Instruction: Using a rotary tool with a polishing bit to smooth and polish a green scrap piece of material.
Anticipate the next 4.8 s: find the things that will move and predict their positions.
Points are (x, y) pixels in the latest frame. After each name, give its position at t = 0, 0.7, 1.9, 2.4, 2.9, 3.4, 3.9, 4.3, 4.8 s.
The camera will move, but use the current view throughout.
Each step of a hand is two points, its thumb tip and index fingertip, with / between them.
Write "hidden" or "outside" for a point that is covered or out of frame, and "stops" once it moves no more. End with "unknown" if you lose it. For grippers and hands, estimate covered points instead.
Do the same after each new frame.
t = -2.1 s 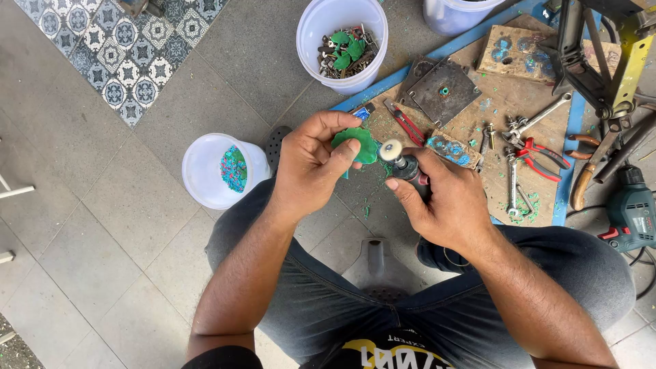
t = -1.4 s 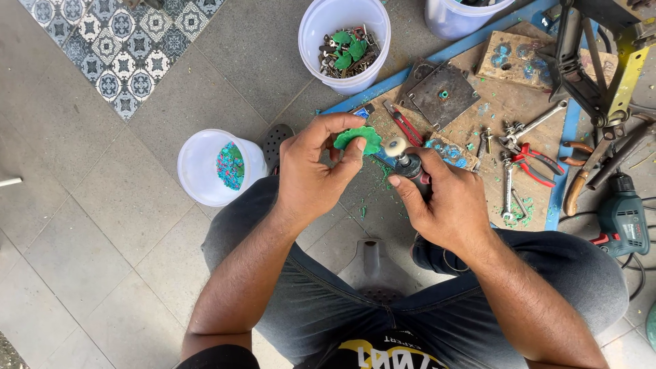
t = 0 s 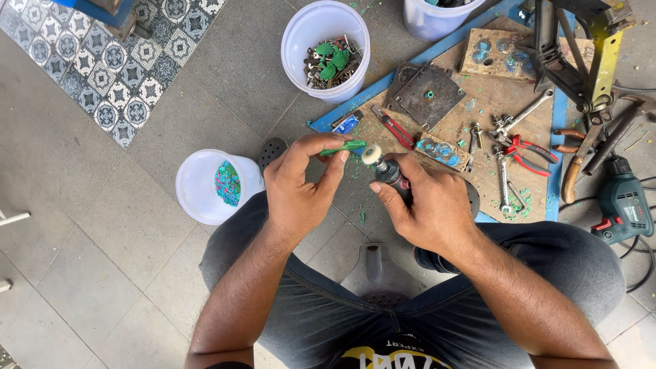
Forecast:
red and black rotary tool: (395, 177) (384, 190) (399, 175) (391, 180) stops
left hand: (346, 154)/(336, 143) (339, 155)/(331, 158) (334, 160)/(318, 144) (334, 158)/(318, 140) (337, 155)/(323, 137) (341, 157)/(322, 138) (348, 161)/(335, 146) (355, 163)/(351, 148) (358, 166)/(355, 150)
right hand: (374, 189)/(388, 162) (363, 202)/(375, 179) (377, 185)/(390, 157) (371, 191)/(384, 161) (372, 190)/(385, 162) (375, 186)/(387, 157) stops

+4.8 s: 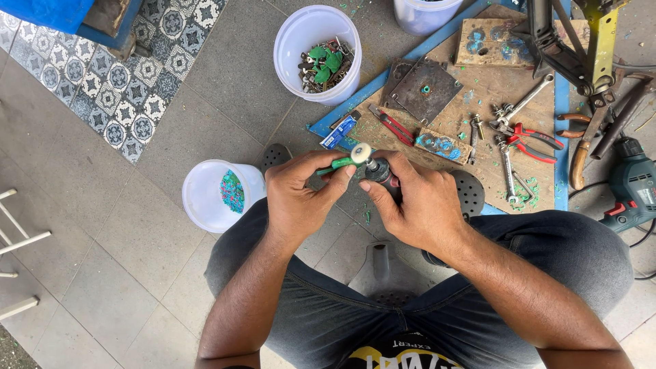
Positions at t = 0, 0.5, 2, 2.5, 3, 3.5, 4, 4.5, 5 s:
green tree-shaped plastic piece: (339, 164) (345, 163) (354, 160) (353, 158) (345, 152) (339, 149) (337, 152) (338, 153) (337, 161)
red and black rotary tool: (384, 176) (386, 176) (392, 172) (397, 170) (387, 182) (384, 187) (386, 186) (385, 187) (389, 182)
left hand: (350, 169)/(346, 154) (350, 170)/(345, 156) (358, 168)/(350, 155) (353, 166)/(346, 151) (339, 167)/(337, 149) (337, 158)/(334, 150) (338, 162)/(334, 154) (340, 162)/(333, 156) (334, 164)/(329, 149)
right hand: (365, 188)/(377, 157) (366, 185)/(378, 155) (369, 177)/(392, 147) (376, 174)/(395, 139) (367, 189)/(383, 155) (364, 196)/(377, 168) (366, 193)/(374, 169) (365, 197)/(376, 179) (367, 189)/(382, 157)

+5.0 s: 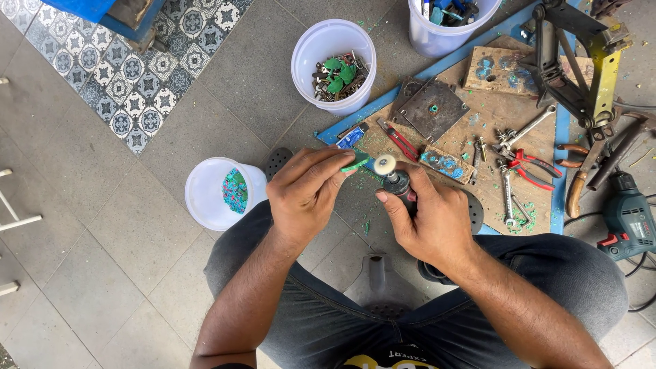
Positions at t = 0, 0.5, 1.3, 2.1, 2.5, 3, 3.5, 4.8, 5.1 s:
left hand: (351, 168)/(349, 153) (358, 170)/(355, 153) (352, 167)/(348, 149) (351, 166)/(350, 147) (351, 166)/(348, 145) (342, 164)/(337, 139) (350, 168)/(350, 151) (348, 169)/(343, 150) (346, 168)/(340, 152)

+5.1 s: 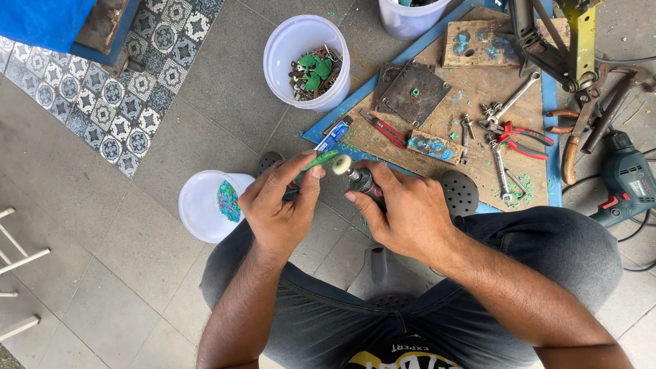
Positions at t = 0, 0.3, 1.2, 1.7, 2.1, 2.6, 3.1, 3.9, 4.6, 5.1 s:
green tree-shaped plastic piece: (320, 160) (315, 163) (326, 157) (321, 159) (319, 160) (313, 153) (322, 156) (315, 154) (336, 158) (337, 158)
left hand: (319, 169)/(308, 154) (312, 170)/(301, 158) (316, 165)/(315, 150) (313, 165)/(311, 151) (318, 168)/(311, 152) (308, 163)/(299, 145) (317, 163)/(310, 149) (314, 162)/(305, 141) (325, 165)/(328, 151) (327, 167)/(331, 152)
right hand: (350, 200)/(361, 167) (353, 195)/(363, 167) (347, 201)/(360, 173) (348, 198)/(361, 171) (348, 200)/(360, 170) (352, 197)/(364, 173) (348, 201)/(356, 177) (357, 190)/(366, 179) (352, 186)/(363, 185) (351, 189)/(361, 182)

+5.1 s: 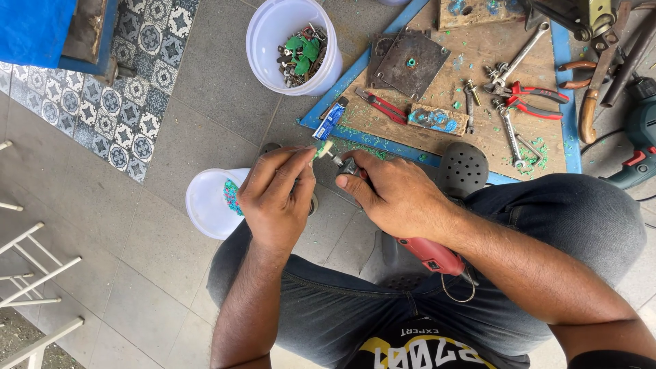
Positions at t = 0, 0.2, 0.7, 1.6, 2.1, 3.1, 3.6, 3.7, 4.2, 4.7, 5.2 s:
green tree-shaped plastic piece: (319, 152) (319, 151) (304, 155) stops
red and black rotary tool: (359, 174) (357, 174) (363, 165) (357, 171) (355, 173) (361, 187) (362, 187) (362, 187) (366, 175) (358, 169) (354, 178)
left hand: (311, 162)/(311, 147) (309, 162)/(311, 147) (306, 161)/(302, 145) (308, 164)/(298, 139) (302, 161)/(293, 132) (295, 155)/(289, 136) (298, 156)/(294, 139) (298, 156)/(294, 139) (295, 154)/(291, 136) (299, 156)/(301, 137) (296, 153)/(297, 134)
right hand: (339, 182)/(351, 172) (338, 182)/(350, 172) (343, 173)/(356, 163) (340, 184)/(355, 164) (340, 185)/(352, 163) (333, 192)/(340, 190) (333, 193)/(339, 189) (334, 193)/(341, 191) (342, 180)/(352, 182) (343, 183)/(347, 158) (340, 193)/(344, 165)

